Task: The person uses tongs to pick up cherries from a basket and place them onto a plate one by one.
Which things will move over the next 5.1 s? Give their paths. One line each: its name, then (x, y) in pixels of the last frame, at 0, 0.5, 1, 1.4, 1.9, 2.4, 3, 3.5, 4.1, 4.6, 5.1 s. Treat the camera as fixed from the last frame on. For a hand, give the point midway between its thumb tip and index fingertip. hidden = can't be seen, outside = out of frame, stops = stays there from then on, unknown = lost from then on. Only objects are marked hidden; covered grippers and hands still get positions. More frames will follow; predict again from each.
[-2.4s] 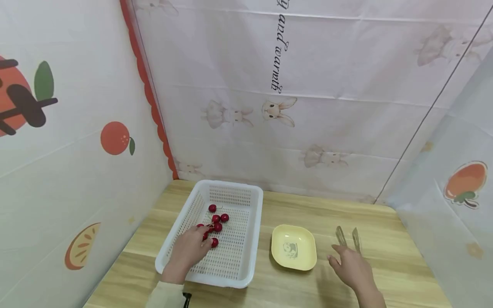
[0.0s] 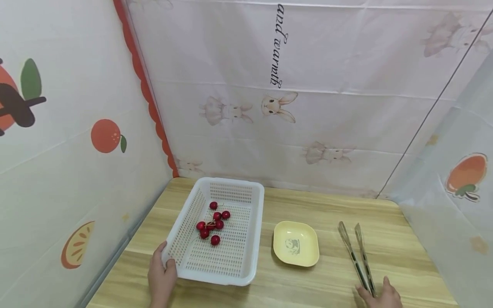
metal tongs: (358, 258) (357, 256) (358, 257) (359, 257) (360, 258) (360, 258) (352, 254) (345, 249) (333, 239) (323, 231) (312, 225)
right hand: (369, 283) (360, 289) unknown

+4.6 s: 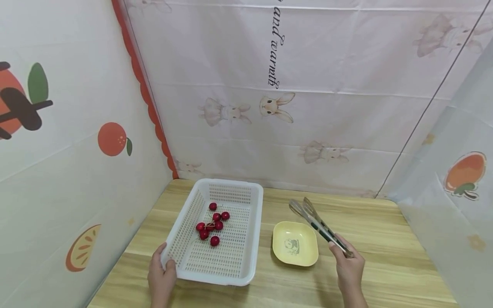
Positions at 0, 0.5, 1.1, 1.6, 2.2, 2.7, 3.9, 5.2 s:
metal tongs: (320, 226) (308, 221) (292, 221) (270, 220) (257, 219) (240, 231) (229, 236) (227, 231)
right hand: (331, 242) (321, 235) (305, 230) (285, 222) (271, 217) (249, 223) (233, 232) (234, 229)

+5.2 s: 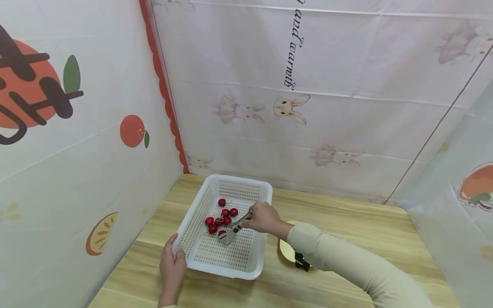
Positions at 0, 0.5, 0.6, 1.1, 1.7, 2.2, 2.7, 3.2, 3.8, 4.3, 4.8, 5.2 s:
metal tongs: (237, 225) (235, 227) (235, 227) (239, 223) (240, 217) (243, 217) (253, 213) (271, 213) (305, 218) (318, 233) (319, 236) (316, 231)
red cherry: (223, 235) (223, 235) (223, 235) (226, 232) (229, 225) (229, 225) (235, 218) (251, 215) (280, 212) (295, 225) (299, 230) (292, 233)
right hand: (244, 223) (243, 226) (245, 226) (246, 223) (249, 215) (253, 216) (266, 215) (285, 217) (317, 219) (328, 239) stops

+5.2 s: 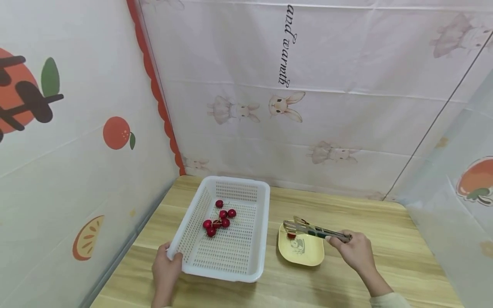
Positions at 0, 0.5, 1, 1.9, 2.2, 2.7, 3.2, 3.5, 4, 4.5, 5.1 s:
metal tongs: (316, 231) (310, 219) (294, 211) (267, 203) (261, 201) (252, 198) (242, 196) (238, 198) (234, 201) (230, 204) (228, 199)
right hand: (327, 241) (322, 230) (304, 218) (279, 208) (272, 203) (259, 198) (247, 196) (242, 198) (238, 205) (234, 207) (231, 204)

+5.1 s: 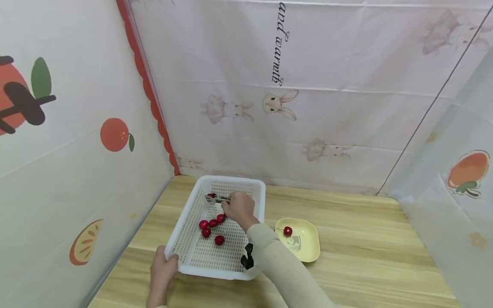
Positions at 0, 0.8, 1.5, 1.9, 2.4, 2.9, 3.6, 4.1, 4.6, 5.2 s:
metal tongs: (223, 199) (226, 202) (235, 207) (247, 212) (270, 214) (295, 216) (308, 232) (298, 234) (288, 233) (284, 229)
red cherry: (212, 197) (213, 199) (218, 203) (229, 206) (248, 205) (270, 204) (285, 219) (276, 224) (271, 224) (269, 224)
right hand: (226, 204) (233, 206) (242, 213) (256, 218) (280, 221) (304, 225) (317, 241) (306, 244) (293, 240) (289, 235)

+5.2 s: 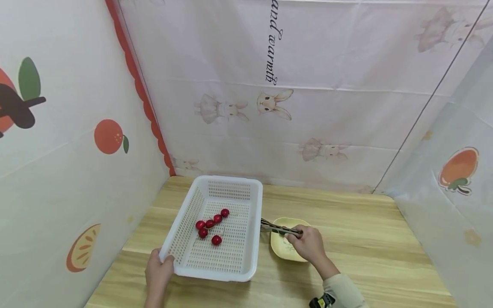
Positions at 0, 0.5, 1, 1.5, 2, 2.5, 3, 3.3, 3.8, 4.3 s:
metal tongs: (280, 229) (284, 228) (292, 228) (307, 233) (314, 239) (315, 237) (313, 232) (307, 228) (296, 220) (280, 218)
red cherry: (264, 224) (265, 221) (271, 218) (286, 221) (295, 227) (296, 232) (296, 232) (296, 232) (296, 232) hidden
right hand: (285, 234) (292, 235) (300, 237) (315, 242) (322, 248) (322, 246) (321, 239) (316, 233) (306, 224) (288, 223)

